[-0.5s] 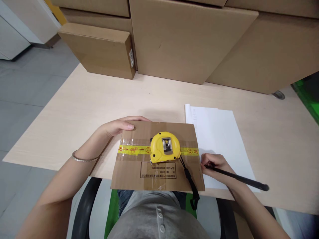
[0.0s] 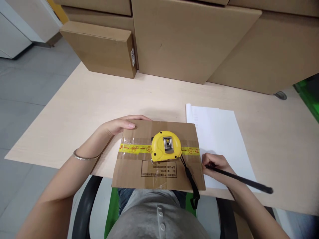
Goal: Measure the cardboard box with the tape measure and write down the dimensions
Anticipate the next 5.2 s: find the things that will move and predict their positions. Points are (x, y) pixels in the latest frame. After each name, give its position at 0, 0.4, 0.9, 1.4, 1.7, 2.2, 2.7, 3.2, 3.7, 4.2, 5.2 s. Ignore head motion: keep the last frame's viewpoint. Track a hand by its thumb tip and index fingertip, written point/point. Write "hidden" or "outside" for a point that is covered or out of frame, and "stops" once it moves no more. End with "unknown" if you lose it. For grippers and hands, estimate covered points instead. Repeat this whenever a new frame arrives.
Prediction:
small SF Express cardboard box: (159, 155) (159, 155) (158, 155) (159, 154) (159, 155) (158, 157) (160, 163) (160, 160) (160, 159) (161, 159) (174, 147)
yellow tape measure: (166, 146) (166, 146) (166, 146) (166, 146) (166, 146) (167, 149) (146, 121) (168, 131) (227, 145) (232, 144) (230, 153)
black pen: (237, 177) (236, 175) (230, 171) (213, 131) (211, 127) stops
left hand: (134, 129)/(150, 123) (134, 129)/(150, 123) (135, 128)/(150, 123) (135, 128)/(149, 123) (135, 129)/(150, 123) (132, 129)/(143, 109) (131, 145)/(137, 122) (128, 145)/(136, 127) (127, 144)/(135, 128) (127, 144)/(131, 122) unknown
right hand: (199, 165)/(211, 170) (198, 165)/(211, 170) (196, 165)/(210, 168) (204, 139)/(220, 153) (207, 131)/(219, 143) (161, 168)/(161, 137) (138, 136)/(136, 108) (164, 141)/(159, 123) (213, 153)/(217, 135) (214, 153)/(219, 132) (235, 149)/(220, 147)

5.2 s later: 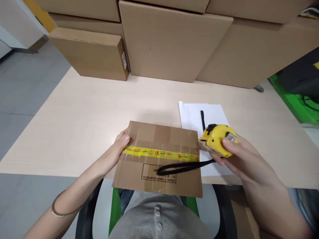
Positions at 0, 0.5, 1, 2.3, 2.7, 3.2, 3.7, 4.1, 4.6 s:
small SF Express cardboard box: (170, 139) (177, 129) (174, 135) (174, 134) (174, 135) (175, 135) (158, 132) (181, 150) (179, 152)
yellow tape measure: (218, 140) (298, 150) (230, 120) (245, 127) (245, 127) (229, 124) (254, 101) (204, 99) (207, 99)
right hand: (222, 136)/(210, 136) (305, 153)/(265, 130) (210, 134)/(219, 106) (231, 137)/(239, 116) (229, 136)/(237, 114) (215, 137)/(224, 110) (245, 103)/(247, 92) (204, 97)/(200, 91) (203, 102)/(207, 90)

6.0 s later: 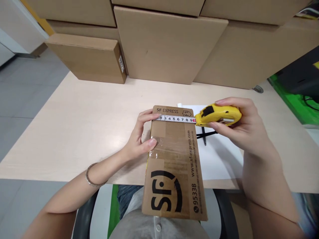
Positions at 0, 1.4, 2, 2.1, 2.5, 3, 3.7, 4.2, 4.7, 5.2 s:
small SF Express cardboard box: (174, 158) (158, 149) (161, 149) stops
yellow tape measure: (218, 116) (159, 138) stops
black pen: (204, 135) (204, 135) (204, 129) (206, 126) (230, 159) (226, 158) stops
left hand: (153, 145)/(157, 117) (136, 136)/(142, 126) (134, 137)/(141, 127) stops
right hand: (206, 125)/(214, 103) (154, 138)/(156, 129) (201, 132)/(209, 143) (204, 131)/(206, 142) (193, 158)/(203, 159) (193, 160)/(204, 162) stops

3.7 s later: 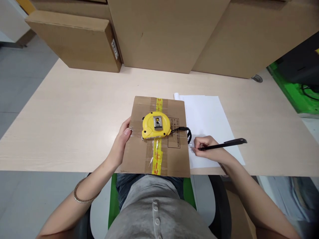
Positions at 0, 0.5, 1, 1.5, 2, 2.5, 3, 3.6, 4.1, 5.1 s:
small SF Express cardboard box: (158, 137) (158, 136) (158, 136) (158, 136) (158, 137) (159, 137) (158, 137) (159, 137) (159, 137) (153, 129)
yellow tape measure: (156, 125) (156, 125) (156, 125) (156, 125) (156, 125) (156, 125) (156, 125) (156, 125) (156, 125) (216, 82)
black pen: (220, 145) (222, 145) (223, 146) (221, 144) (222, 144) (221, 143) (220, 142) (198, 119) (197, 129) (197, 129)
left hand: (129, 126)/(137, 118) (129, 126)/(137, 118) (130, 126)/(137, 118) (129, 126)/(136, 117) (129, 126)/(136, 118) (129, 126)/(137, 118) (130, 126)/(137, 117) (130, 127)/(137, 118) (132, 127)/(137, 119) (122, 150)/(111, 130)
right hand: (190, 150)/(201, 151) (190, 149)/(201, 152) (189, 150)/(201, 152) (189, 150)/(201, 152) (189, 149)/(201, 152) (190, 150)/(201, 151) (189, 149)/(200, 151) (195, 130)/(207, 141) (177, 120)/(175, 101) (204, 86)/(205, 82)

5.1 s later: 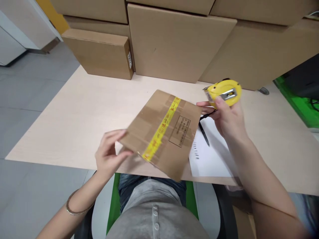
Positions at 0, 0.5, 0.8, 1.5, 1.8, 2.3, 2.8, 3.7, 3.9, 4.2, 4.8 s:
small SF Express cardboard box: (162, 133) (174, 128) (167, 132) (168, 139) (168, 137) (168, 135) (169, 135) (169, 135) (168, 136) (178, 121) (177, 130)
yellow tape measure: (224, 94) (254, 144) (236, 150) (137, 104) (168, 107) (219, 116) (219, 115) (225, 110) (239, 117) (273, 133) (183, 108)
left hand: (133, 150)/(125, 131) (137, 124)/(143, 101) (144, 130)/(139, 104) (142, 128)/(133, 103) (141, 128)/(143, 110) (140, 131)/(143, 112) (139, 131)/(143, 112) (137, 116)/(150, 114) (135, 115)/(150, 111) (147, 144)/(139, 93) (144, 152)/(135, 100)
right hand: (212, 96)/(213, 92) (232, 145)/(233, 134) (225, 150)/(229, 143) (132, 109)/(126, 97) (163, 114)/(160, 101) (208, 123)/(219, 109) (210, 123)/(218, 108) (219, 102)/(213, 113) unknown

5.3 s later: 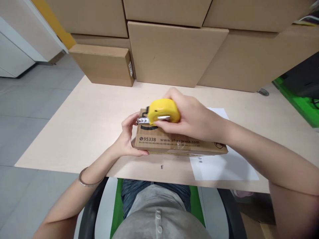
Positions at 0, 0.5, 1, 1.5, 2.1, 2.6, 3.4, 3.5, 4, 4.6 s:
small SF Express cardboard box: (178, 136) (179, 132) (179, 131) (176, 129) (172, 145) (181, 141) (182, 140) (182, 140) (181, 141) (155, 137)
yellow tape measure: (163, 112) (248, 121) (246, 112) (241, 80) (237, 108) (212, 95) (207, 98) (211, 99) (220, 103) (210, 92)
left hand: (146, 160)/(136, 117) (146, 159)/(141, 120) (145, 159)/(140, 120) (138, 165)/(133, 112) (148, 187)/(152, 135) (149, 173)/(153, 122) (165, 128)/(164, 104) (165, 128)/(164, 106) (164, 128)/(165, 107) (139, 117)/(135, 98)
right hand: (154, 124)/(165, 112) (233, 129)/(245, 119) (224, 124)/(240, 112) (216, 98)/(233, 82) (236, 100)/(222, 102) (208, 89)/(205, 87) (193, 111)/(205, 96) (198, 111)/(211, 97) (207, 114)/(222, 101) (204, 90)/(207, 81)

